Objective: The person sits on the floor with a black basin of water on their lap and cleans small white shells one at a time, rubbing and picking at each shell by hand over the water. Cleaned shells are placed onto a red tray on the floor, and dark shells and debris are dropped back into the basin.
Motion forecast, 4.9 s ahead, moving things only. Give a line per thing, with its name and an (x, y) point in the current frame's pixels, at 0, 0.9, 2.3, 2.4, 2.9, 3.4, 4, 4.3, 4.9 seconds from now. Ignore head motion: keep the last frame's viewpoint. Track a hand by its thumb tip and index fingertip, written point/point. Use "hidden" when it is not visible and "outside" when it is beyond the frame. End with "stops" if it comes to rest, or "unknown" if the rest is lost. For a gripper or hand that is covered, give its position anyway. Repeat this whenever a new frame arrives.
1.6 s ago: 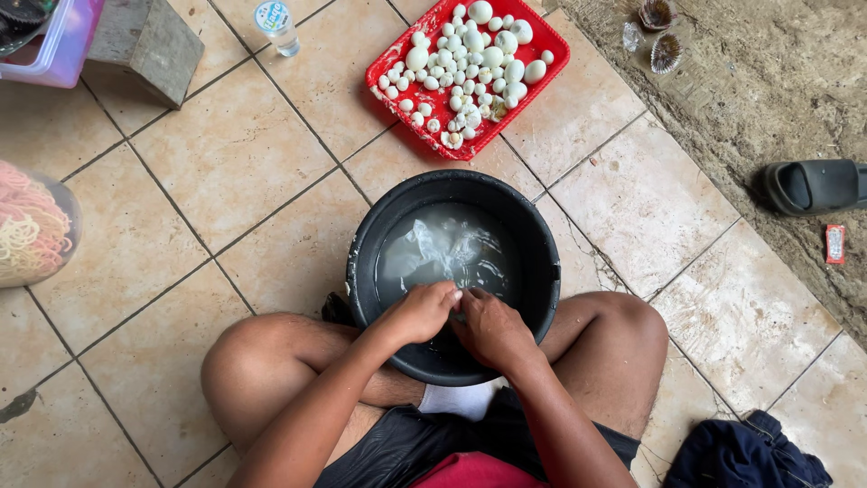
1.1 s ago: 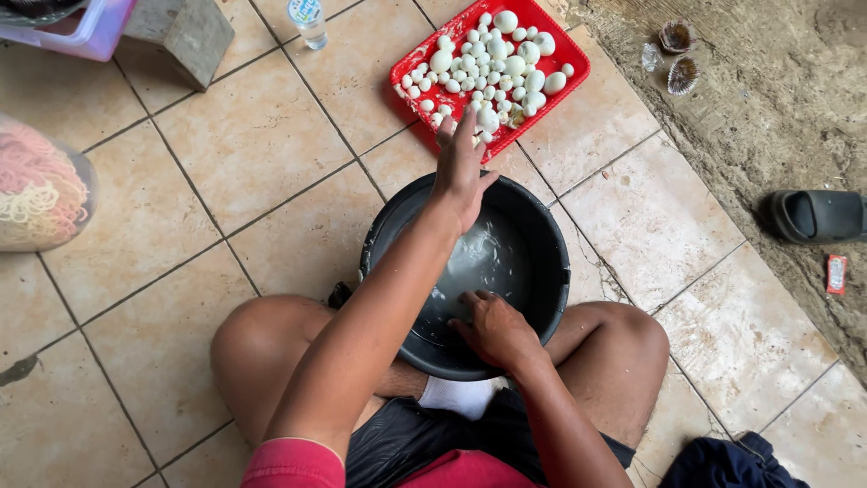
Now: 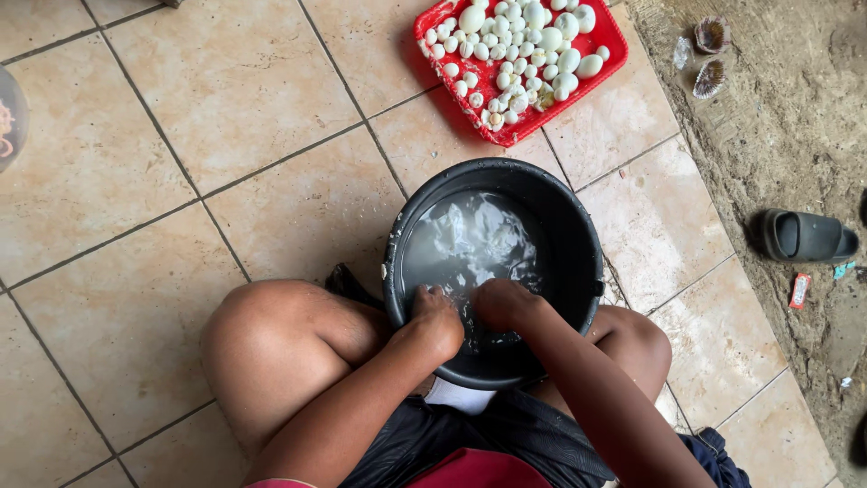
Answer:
left hand: (451, 330)/(444, 314) (480, 353)/(468, 344) (524, 320)/(506, 302) (519, 320)/(496, 304) (517, 305)/(521, 283) (513, 311)/(509, 298) (513, 314)/(521, 294) (511, 301)/(526, 281) (503, 290)/(517, 284)
right hand: (485, 310)/(484, 308) (498, 342)/(486, 329) (494, 325)/(507, 278) (496, 326)/(507, 287) (518, 309)/(522, 289) (525, 309)/(529, 309) (528, 310)/(534, 308) (524, 311)/(528, 298) (534, 291)/(540, 289)

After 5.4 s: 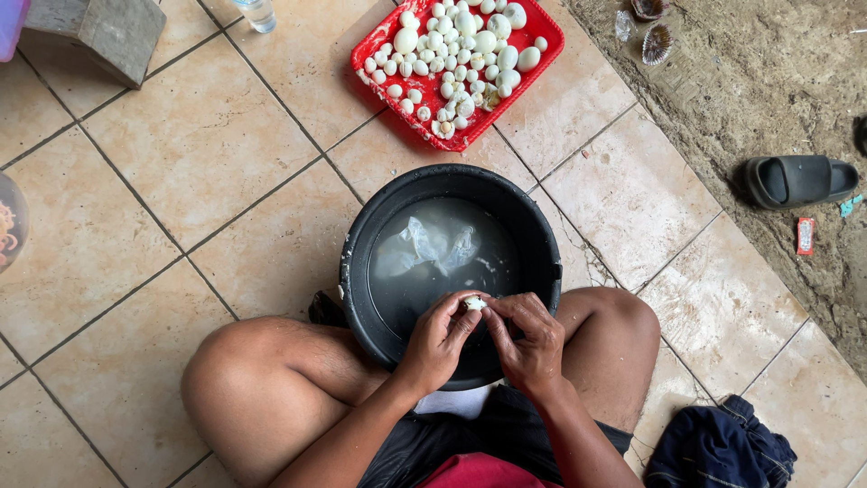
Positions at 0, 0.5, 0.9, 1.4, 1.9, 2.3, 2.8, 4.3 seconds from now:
small speckled quail egg: (473, 304) (470, 299) (466, 297) (475, 303) (466, 293) (474, 303) (482, 302) (464, 286)
left hand: (479, 310)/(485, 298) (464, 294)/(483, 291) (467, 304)/(474, 283) (471, 302)/(485, 285) (460, 293)/(476, 277) (477, 305)/(489, 293) (472, 302)/(489, 293) (437, 284)/(457, 283)
right hand: (485, 310)/(485, 296) (488, 311)/(484, 308) (483, 309)/(487, 288) (489, 310)/(492, 308) (512, 298)/(507, 280) (486, 304)/(490, 298) (498, 296)/(494, 296) (459, 311)/(464, 290)

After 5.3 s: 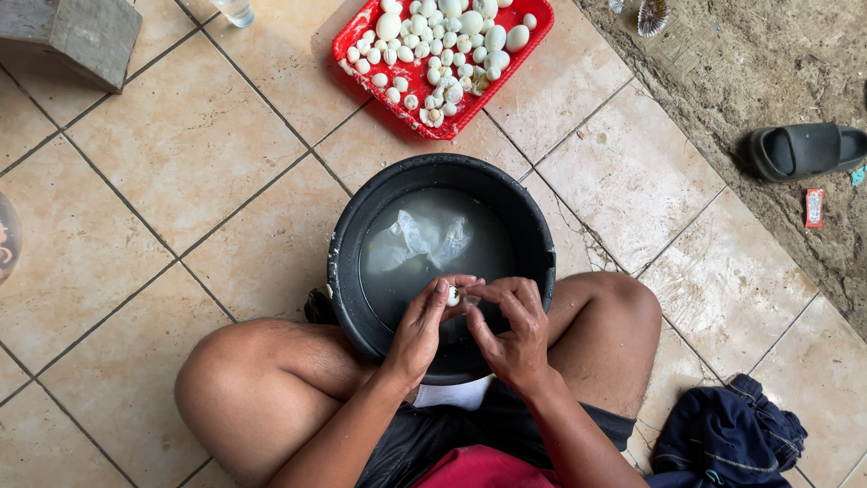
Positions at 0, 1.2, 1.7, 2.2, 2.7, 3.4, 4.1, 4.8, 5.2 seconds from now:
left hand: (440, 281)/(474, 281) (465, 303)/(468, 265) (469, 308)/(483, 281) (450, 297)/(477, 289) (439, 287)/(468, 289) (441, 287)/(470, 285) (455, 296)/(476, 294) (461, 302)/(473, 299) (472, 297)/(473, 303)
right hand: (470, 306)/(474, 291) (506, 295)/(492, 280) (481, 298)/(482, 292) (483, 297)/(477, 298) (466, 303)/(468, 287) (478, 299)/(477, 293) (479, 296)/(479, 294) (471, 302)/(474, 297) (495, 282)/(498, 279)

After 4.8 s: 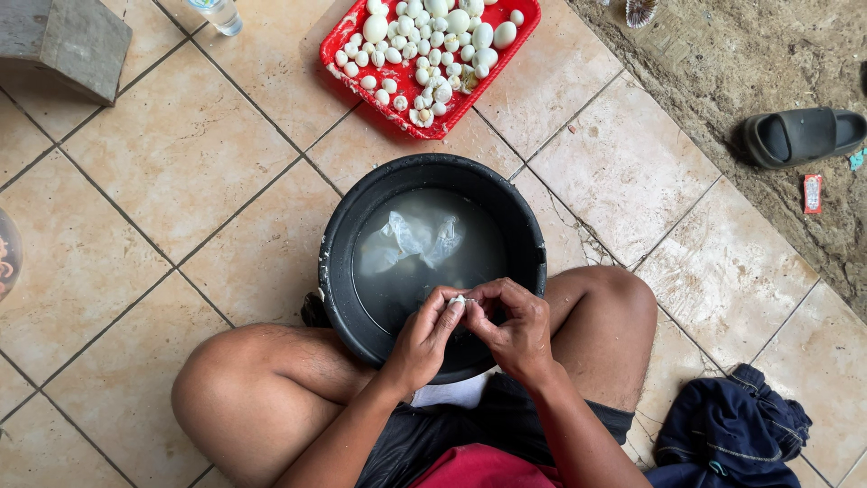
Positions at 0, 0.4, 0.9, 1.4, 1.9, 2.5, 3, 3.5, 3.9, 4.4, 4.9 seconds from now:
small speckled quail egg: (457, 302) (446, 294) (435, 285) (425, 277) (423, 258) (380, 127) hidden hidden hidden hidden hidden
left hand: (458, 303)/(471, 299) (469, 297)/(471, 303) (419, 324)/(423, 321) (422, 257)/(441, 259) (435, 254)/(442, 246) (393, 127)/(392, 119) (421, 45)/(370, 17) (432, 261)/(434, 259) (419, 337)/(424, 325) (435, 332)/(429, 324) (422, 338)/(419, 316)
right hand: (468, 302)/(471, 297) (492, 281)/(495, 278) (477, 291)/(480, 287) (474, 297)/(479, 292) (474, 300)/(480, 295) (475, 306)/(476, 300) (465, 310)/(465, 299) (463, 316)/(463, 311) (451, 283)/(460, 278) (437, 313)/(447, 307) (433, 324)/(440, 313)

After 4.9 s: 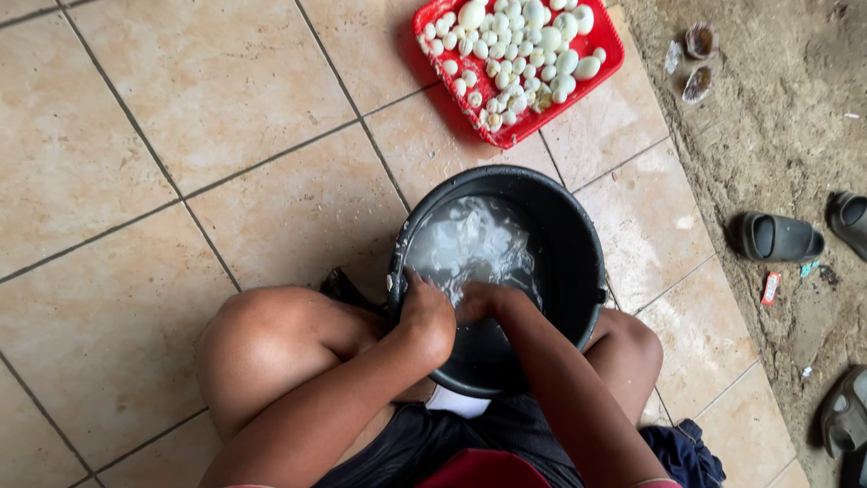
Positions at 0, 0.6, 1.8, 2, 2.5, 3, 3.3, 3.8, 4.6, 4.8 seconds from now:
small brownish quail egg: hidden (474, 273) hidden hidden (534, 293) (521, 298) (514, 301) (517, 302) (518, 310) (525, 313)
left hand: (432, 333)/(430, 310) (433, 312)/(430, 293) (440, 301)/(438, 282) (463, 295)/(461, 268) (529, 304)/(526, 284) (521, 301)/(523, 292) (518, 312)/(510, 303) (520, 312)/(526, 293) (521, 319)/(529, 300) (525, 316)/(534, 298)
right hand: (440, 320)/(445, 310) (462, 300)/(459, 274) (464, 361)/(457, 349) (467, 359)/(457, 342) (524, 309)/(554, 275) (519, 313)/(530, 290) (528, 312)/(534, 307) (526, 315)/(535, 304) (530, 311)/(535, 310) (540, 303)/(541, 302)

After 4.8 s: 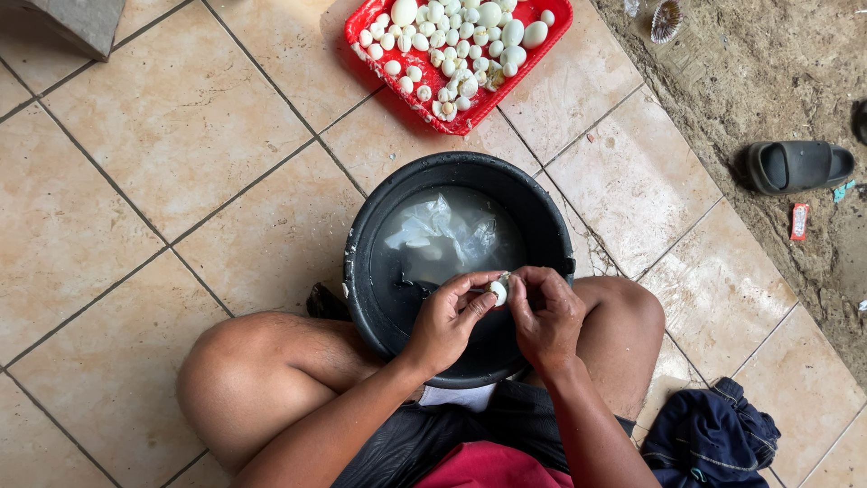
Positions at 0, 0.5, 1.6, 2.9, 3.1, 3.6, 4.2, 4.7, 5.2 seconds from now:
small brownish quail egg: (497, 291) (477, 278) (491, 283) (485, 285) (470, 278) (492, 290) hidden hidden hidden
left hand: (494, 294)/(504, 275) (477, 277)/(485, 265) (483, 280)/(497, 269) (473, 279)/(493, 266) (456, 273)/(479, 256) (475, 286)/(465, 234) (431, 255)/(425, 231) (410, 245)/(418, 226) (402, 242)/(411, 222)
right hand: (513, 279)/(514, 277) (513, 268)/(518, 255) (506, 279)/(506, 272) (507, 277)/(509, 272) (517, 273)/(511, 260) (502, 269)/(479, 260) (531, 191)/(508, 175) (477, 285)/(482, 284) (432, 339)/(423, 328)

